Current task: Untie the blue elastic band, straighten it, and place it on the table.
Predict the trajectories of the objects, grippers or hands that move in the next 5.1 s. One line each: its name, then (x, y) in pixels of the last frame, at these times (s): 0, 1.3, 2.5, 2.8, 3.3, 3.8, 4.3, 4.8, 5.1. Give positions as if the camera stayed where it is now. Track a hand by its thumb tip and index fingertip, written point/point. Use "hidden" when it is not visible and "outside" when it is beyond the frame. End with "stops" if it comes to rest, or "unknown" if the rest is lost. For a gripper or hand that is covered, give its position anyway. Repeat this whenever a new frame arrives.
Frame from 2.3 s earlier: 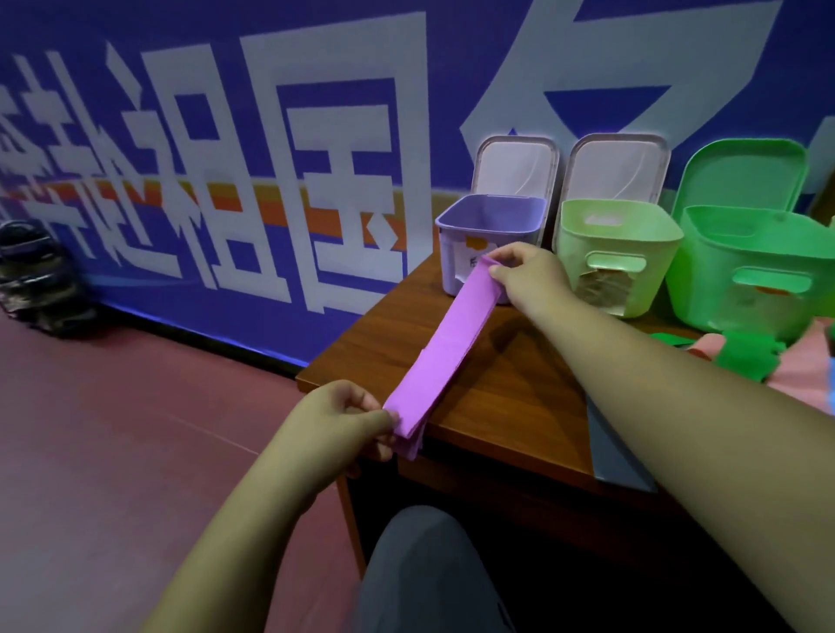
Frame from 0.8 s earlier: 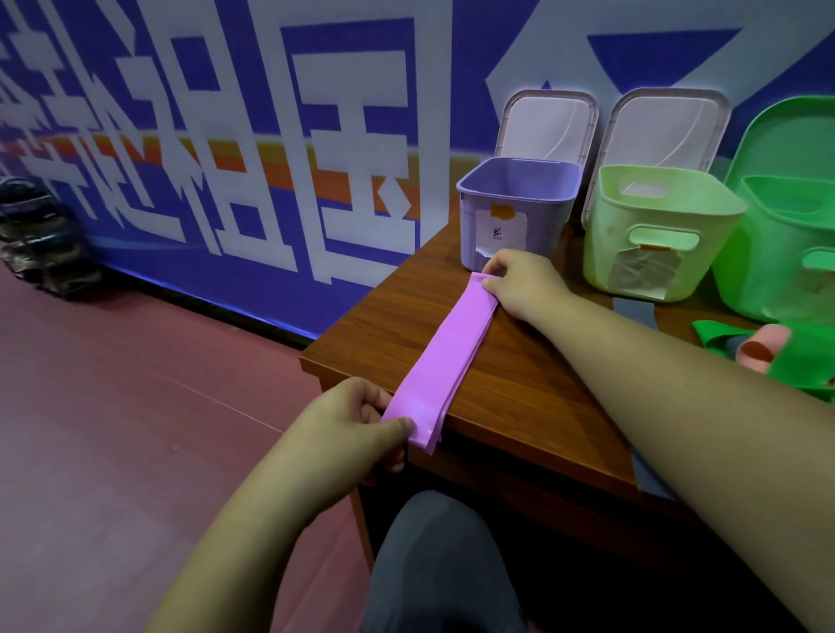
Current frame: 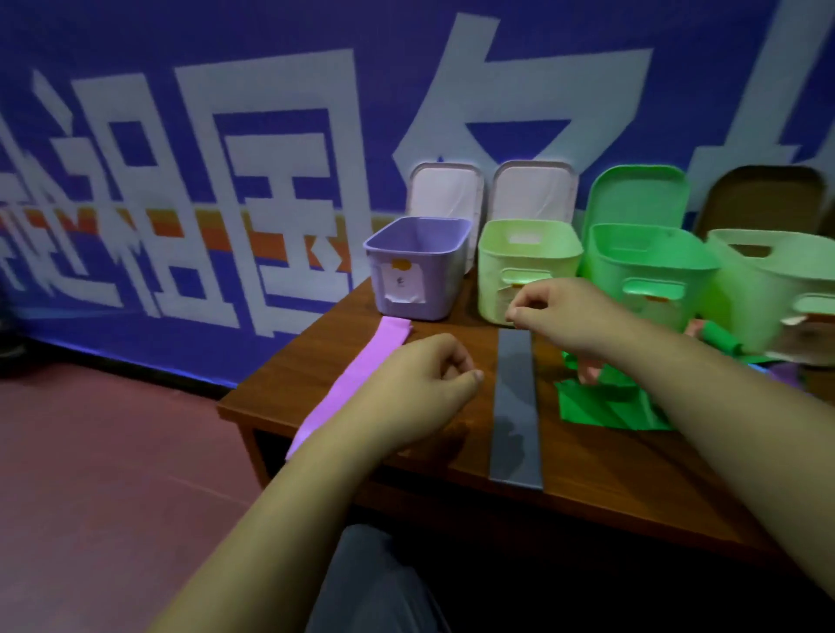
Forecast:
purple elastic band: (785, 375) (785, 375) (828, 433) outside outside outside (702, 294) (622, 352) (617, 373)
left hand: (475, 372)/(465, 378) (608, 364)/(613, 339) (622, 333)/(628, 319) (742, 375)/(754, 354) (810, 412)/(806, 375) outside/(832, 320) (700, 319)/(694, 280) (617, 330)/(645, 294) (615, 337)/(601, 314)
right hand: (509, 315)/(511, 323) (643, 365)/(630, 352) (705, 329)/(696, 332) (798, 378)/(798, 381) outside outside (714, 296)/(702, 299) (643, 329)/(638, 333) (624, 341)/(632, 346)

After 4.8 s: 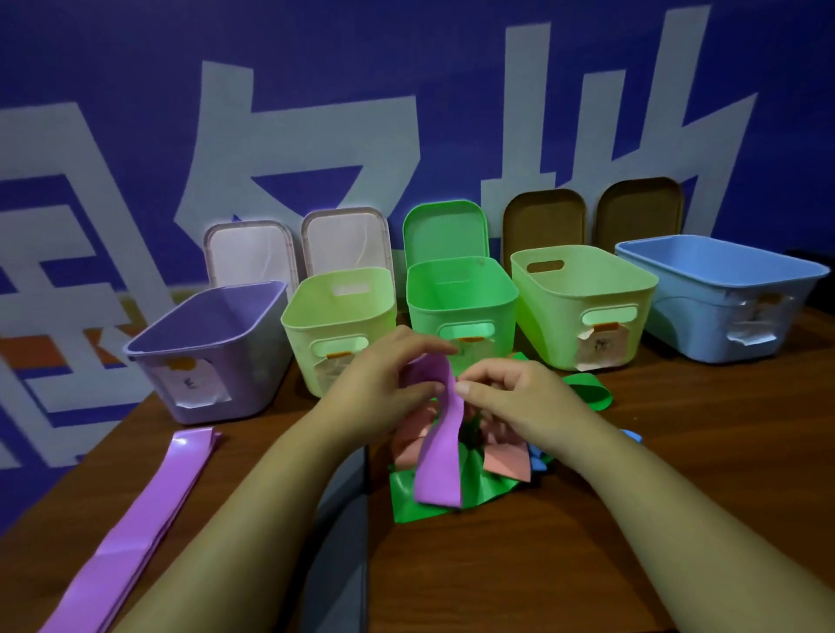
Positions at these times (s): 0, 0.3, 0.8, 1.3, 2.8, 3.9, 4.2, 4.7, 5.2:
purple elastic band: (440, 424) (443, 445) (444, 450) (445, 436) (447, 427) (449, 434) (438, 432) (463, 306) (438, 280)
left hand: (438, 391)/(454, 346) (440, 395)/(420, 374) (449, 388)/(432, 399) (422, 390)/(421, 394) (437, 419)/(431, 391) (431, 395)/(444, 392) (417, 334)/(432, 330) (423, 166)/(452, 157) (387, 67)/(406, 73)
right hand: (459, 387)/(456, 391) (446, 402)/(457, 403) (445, 412)/(455, 410) (457, 393)/(466, 404) (498, 397)/(487, 345) (516, 369)/(522, 377) (503, 372)/(508, 369) (486, 355)/(465, 368) (444, 405)/(435, 388)

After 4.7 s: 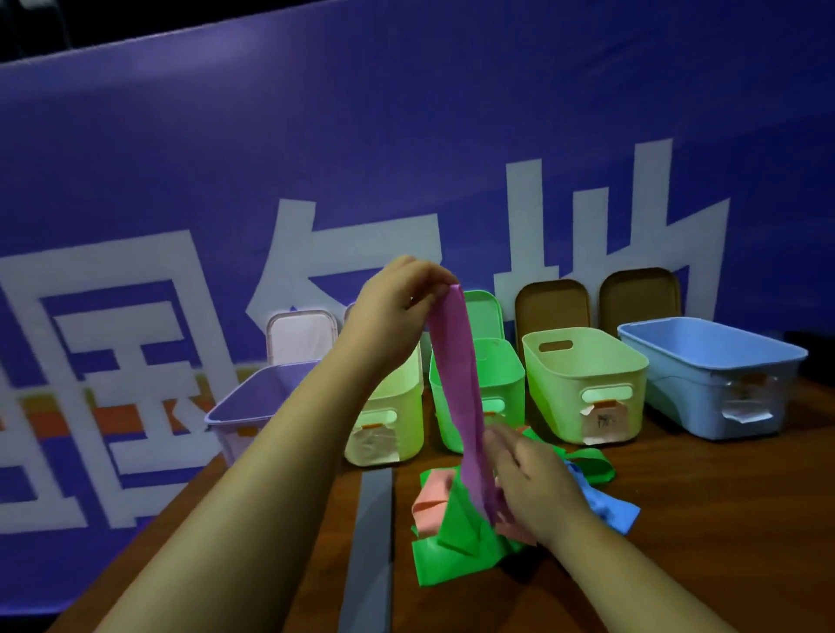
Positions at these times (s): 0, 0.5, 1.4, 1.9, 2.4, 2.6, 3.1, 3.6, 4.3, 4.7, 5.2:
purple elastic band: (462, 392) (444, 373) (410, 383) (331, 455) (220, 546) (190, 579) (190, 612) (192, 619) (215, 560) stops
left hand: (434, 292)/(454, 286) (409, 238)/(422, 238) (317, 285)/(336, 286) (204, 494)/(214, 489) outside outside outside outside (246, 599)/(236, 618) (450, 479)/(440, 485) (517, 496)/(531, 459)
right hand: (486, 429)/(472, 440) (456, 470)/(448, 456) (468, 471)/(469, 465) (431, 425)/(428, 422) (304, 442)/(302, 444) (262, 460)/(260, 462) (242, 482)/(246, 484) (240, 490)/(246, 489) (323, 472)/(321, 482) (498, 434)/(493, 442) (555, 466)/(547, 467)

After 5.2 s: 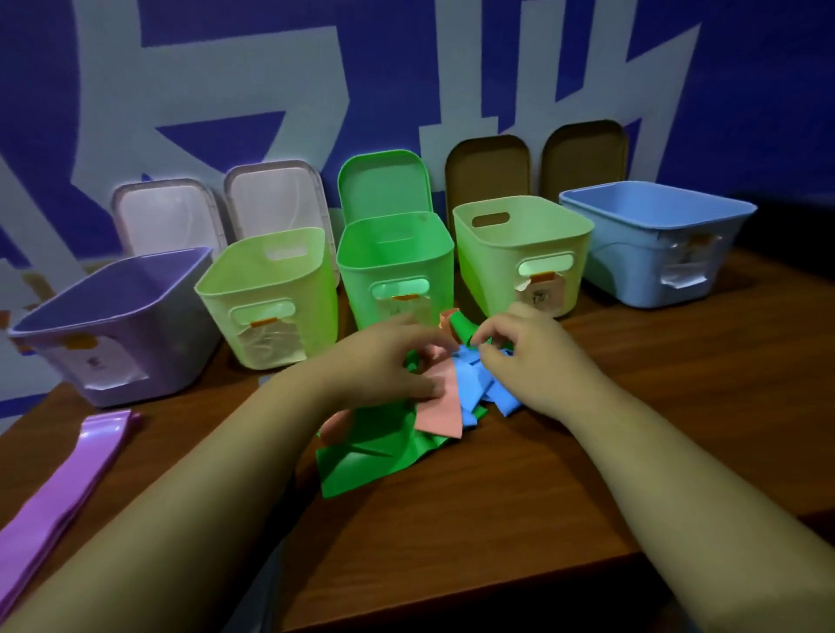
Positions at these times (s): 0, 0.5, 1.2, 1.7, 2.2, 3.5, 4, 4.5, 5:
blue elastic band: (472, 381) (434, 356) (423, 269) (443, 265) (436, 257) (277, 288) (256, 332) (294, 340) (292, 353)
left hand: (442, 387)/(458, 344) (422, 361)/(411, 353) (400, 189)/(418, 200) (405, 175)/(427, 178) (385, 112)/(421, 152) (256, 69)/(311, 126) (247, 117)/(293, 157) (223, 179)/(268, 209) (222, 209)/(259, 231)
right hand: (485, 349)/(477, 351) (482, 334)/(478, 343) (461, 333)/(448, 333) (457, 343)/(454, 332) (428, 323)/(436, 325) (336, 286)/(334, 290) (311, 312)/(311, 312) (345, 319)/(339, 332) (342, 330)/(349, 350)

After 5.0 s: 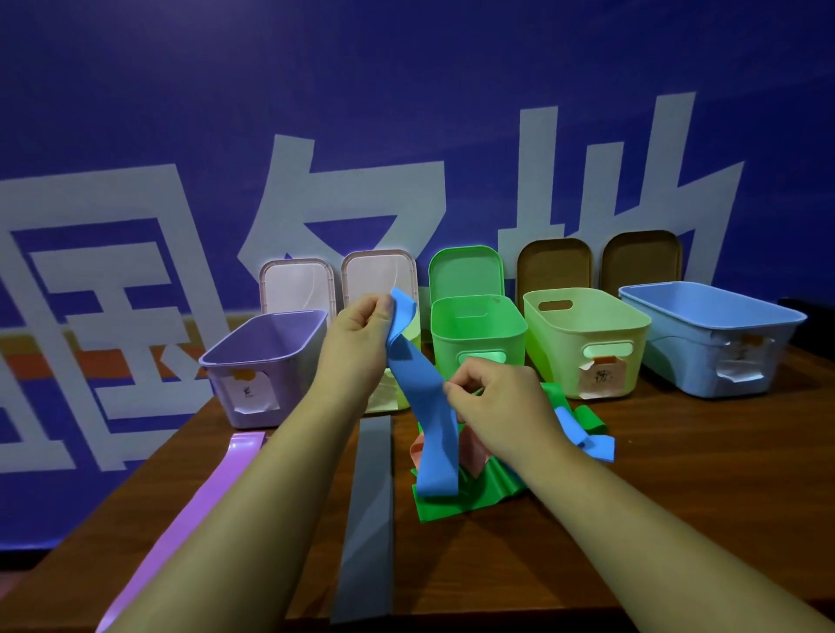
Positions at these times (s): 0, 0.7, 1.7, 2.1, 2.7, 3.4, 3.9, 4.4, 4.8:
blue elastic band: (428, 395) (436, 413) (467, 423) (550, 334) (760, 392) outside outside outside outside
left hand: (385, 295)/(404, 310) (394, 318)/(410, 332) (472, 303)/(477, 310) (552, 176)/(560, 187) (723, 236)/(730, 249) (778, 382)/(770, 387) (766, 406)/(762, 397) (785, 437)/(774, 442) (589, 402)/(587, 409)
right hand: (450, 385)/(456, 400) (508, 366)/(514, 378) (502, 402)/(495, 411) (590, 350)/(538, 375) (825, 479)/(806, 484) outside outside outside (694, 416)/(703, 443)

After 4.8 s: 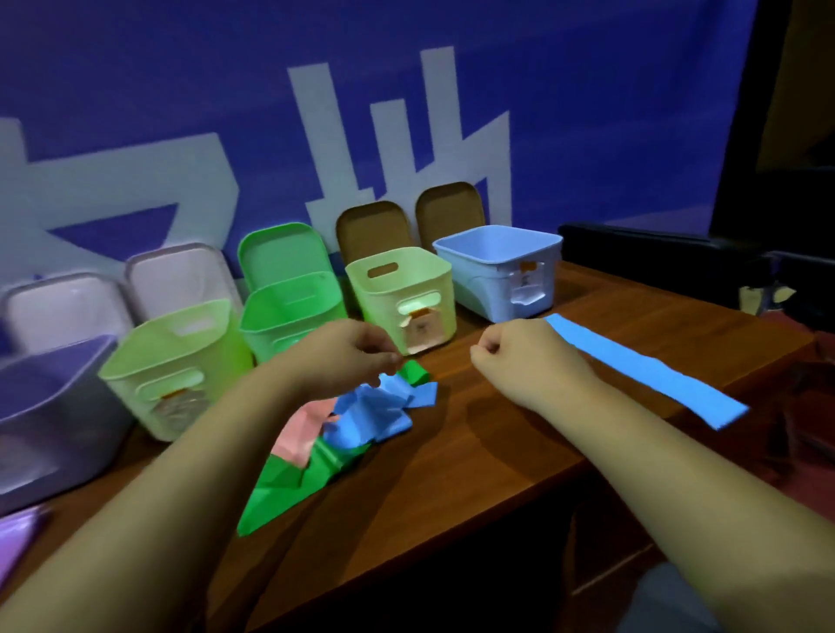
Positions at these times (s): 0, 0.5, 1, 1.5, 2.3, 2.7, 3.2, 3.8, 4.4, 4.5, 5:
blue elastic band: (372, 411) (371, 411) (355, 402) (357, 406) (358, 407) (358, 406) (358, 403) (353, 405) (341, 384) (341, 376) (331, 390)
left hand: (395, 359)/(395, 366) (363, 421)/(352, 404) (337, 390)/(344, 378) (348, 400)/(354, 390) (339, 409)/(354, 395) (337, 400)/(350, 387) (339, 405)/(352, 395) (343, 399)/(358, 391) (293, 355)/(297, 362) (258, 342)/(264, 350) (282, 340)/(286, 352)
right hand: (478, 346)/(489, 367) (384, 383)/(379, 388) (376, 392)/(358, 378) (368, 404)/(390, 398) (366, 405)/(404, 408) (359, 397)/(395, 409) (351, 389)/(365, 419) (359, 395)/(370, 423) (380, 390)/(397, 413) (383, 383)/(402, 401) (359, 380)/(393, 397)

